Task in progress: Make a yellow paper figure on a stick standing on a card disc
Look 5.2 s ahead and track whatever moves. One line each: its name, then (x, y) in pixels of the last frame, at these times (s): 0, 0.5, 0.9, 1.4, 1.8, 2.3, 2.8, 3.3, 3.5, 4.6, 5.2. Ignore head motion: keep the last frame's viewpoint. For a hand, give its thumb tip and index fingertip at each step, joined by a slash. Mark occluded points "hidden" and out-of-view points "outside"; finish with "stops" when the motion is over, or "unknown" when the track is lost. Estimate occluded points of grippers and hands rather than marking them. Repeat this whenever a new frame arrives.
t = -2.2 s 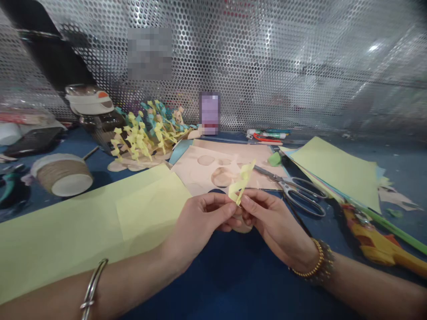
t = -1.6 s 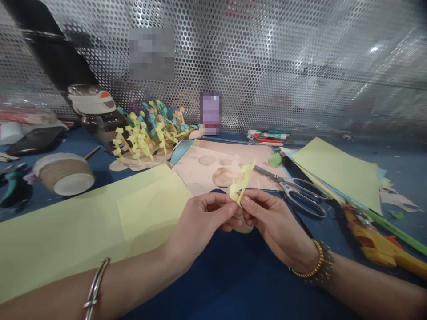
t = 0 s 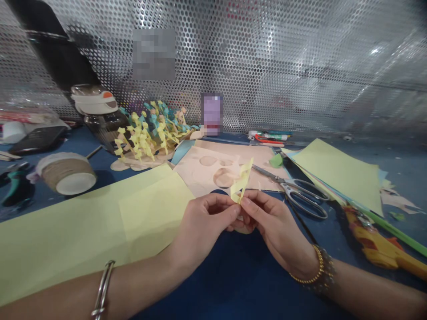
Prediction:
yellow paper figure on a stick: (242, 181) (241, 183) (245, 185) (247, 186) (249, 187) (249, 187) (251, 185) (250, 184) (250, 185) (251, 188) (253, 192)
left hand: (244, 206)/(241, 210) (242, 207)/(240, 210) (242, 209)/(241, 213) (241, 211)/(240, 214) (241, 212)/(241, 214) (242, 212)/(241, 216) (244, 212)/(242, 213) (242, 210)/(241, 215) (243, 211)/(242, 216) (244, 212)/(242, 217) (246, 218)/(242, 223)
right hand: (241, 199)/(239, 205) (240, 203)/(237, 202) (239, 202)/(239, 205) (240, 204)/(241, 208) (240, 205)/(242, 210) (240, 205)/(243, 210) (241, 202)/(244, 208) (240, 204)/(241, 208) (240, 204)/(242, 210) (241, 204)/(243, 213) (240, 209)/(244, 221)

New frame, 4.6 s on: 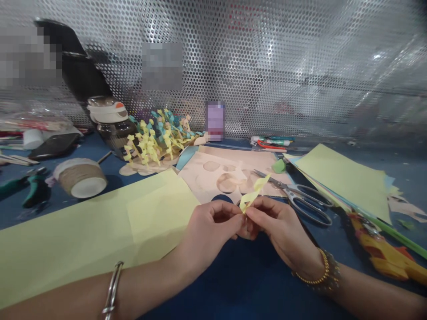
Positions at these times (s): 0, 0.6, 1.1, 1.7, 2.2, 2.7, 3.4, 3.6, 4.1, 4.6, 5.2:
left hand: (247, 216)/(246, 222) (249, 223)/(246, 227) (247, 228)/(245, 229) (248, 223)/(245, 227) (254, 230)/(244, 228) (255, 229)/(242, 227) (251, 232)/(242, 228) (252, 232)/(242, 228) (253, 231)/(244, 230) (246, 217)/(241, 227) (244, 215)/(244, 224)
right hand: (244, 209)/(247, 217) (243, 213)/(247, 225) (245, 216)/(249, 229) (248, 219)/(251, 228) (247, 217)/(252, 231) (246, 216)/(251, 229) (245, 218)/(249, 229) (245, 218)/(248, 230) (245, 217)/(248, 228) (245, 212)/(243, 220) (244, 211)/(243, 216)

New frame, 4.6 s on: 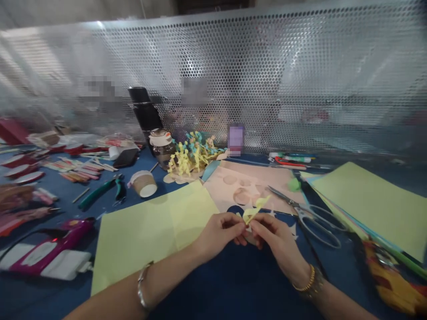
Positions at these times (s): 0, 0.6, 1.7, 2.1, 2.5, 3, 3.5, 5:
yellow paper figure on a stick: (256, 210) (258, 208) (261, 213) (260, 214) (256, 213) (260, 215) (260, 217) (279, 214)
left hand: (250, 224)/(246, 231) (250, 223)/(250, 229) (250, 226)/(248, 232) (249, 226)/(248, 232) (247, 227)/(246, 234) (247, 229)/(247, 237) (249, 232)/(249, 237) (272, 230)/(269, 230)
right hand: (249, 221)/(248, 226) (250, 220)/(249, 224) (250, 222)/(252, 229) (249, 223)/(250, 227) (247, 222)/(248, 227) (250, 225)/(249, 229) (250, 229)/(252, 233) (271, 222)/(274, 230)

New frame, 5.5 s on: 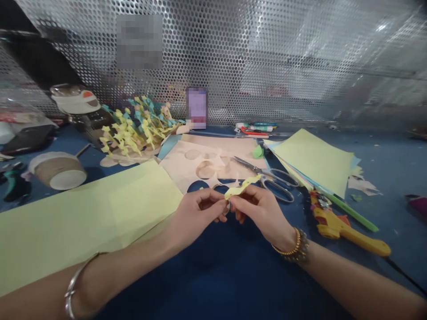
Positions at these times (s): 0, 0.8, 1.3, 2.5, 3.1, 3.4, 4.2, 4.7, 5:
yellow paper figure on a stick: (243, 186) (238, 187) (248, 178) (234, 187) (233, 191) (191, 146) (189, 154) (148, 134) (136, 132)
left hand: (228, 202)/(229, 209) (227, 203)/(229, 212) (207, 175)/(213, 175) (225, 206)/(226, 198) (228, 211)/(225, 215) (194, 165)/(194, 168) (189, 166)/(181, 173) (161, 147)/(162, 153) unknown
right hand: (230, 198)/(232, 205) (227, 199)/(227, 203) (235, 190)/(237, 196) (229, 199)/(228, 203) (237, 198)/(236, 204) (254, 174)/(248, 163) (256, 166)/(251, 150) (207, 174)/(202, 165) (210, 160)/(209, 153)

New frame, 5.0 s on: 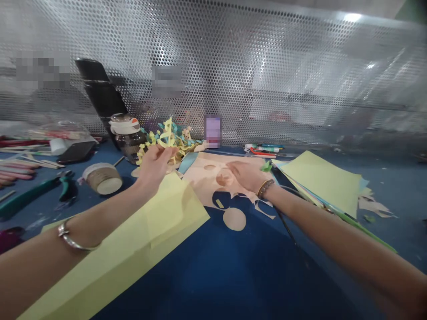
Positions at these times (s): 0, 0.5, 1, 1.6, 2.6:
yellow paper figure on a stick: (173, 149) (157, 147) (213, 168) (237, 175) (212, 161)
peach card with round cut-outs: (219, 176) (230, 169) (229, 173) stops
right hand: (227, 174)/(225, 168) (240, 148)/(241, 144) (239, 153)/(239, 147) (252, 200)/(241, 196) (245, 185)/(244, 176)

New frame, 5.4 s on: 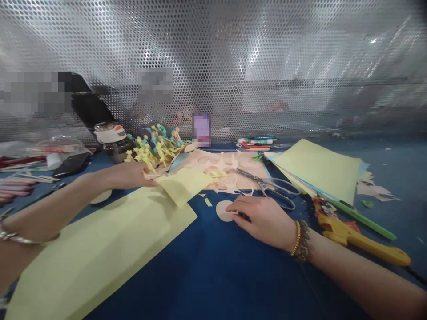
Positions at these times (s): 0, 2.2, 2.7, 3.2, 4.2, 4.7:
small yellow paper piece: (183, 185) (186, 177) (186, 177) hidden hidden hidden
large yellow paper sheet: (110, 240) hidden (120, 215) (166, 207) (208, 215) (205, 215)
right hand: (234, 215)/(227, 214) (234, 216)/(227, 214) (230, 210)/(226, 183) (230, 205)/(226, 178) (243, 207)/(239, 196) (234, 266)/(231, 254)

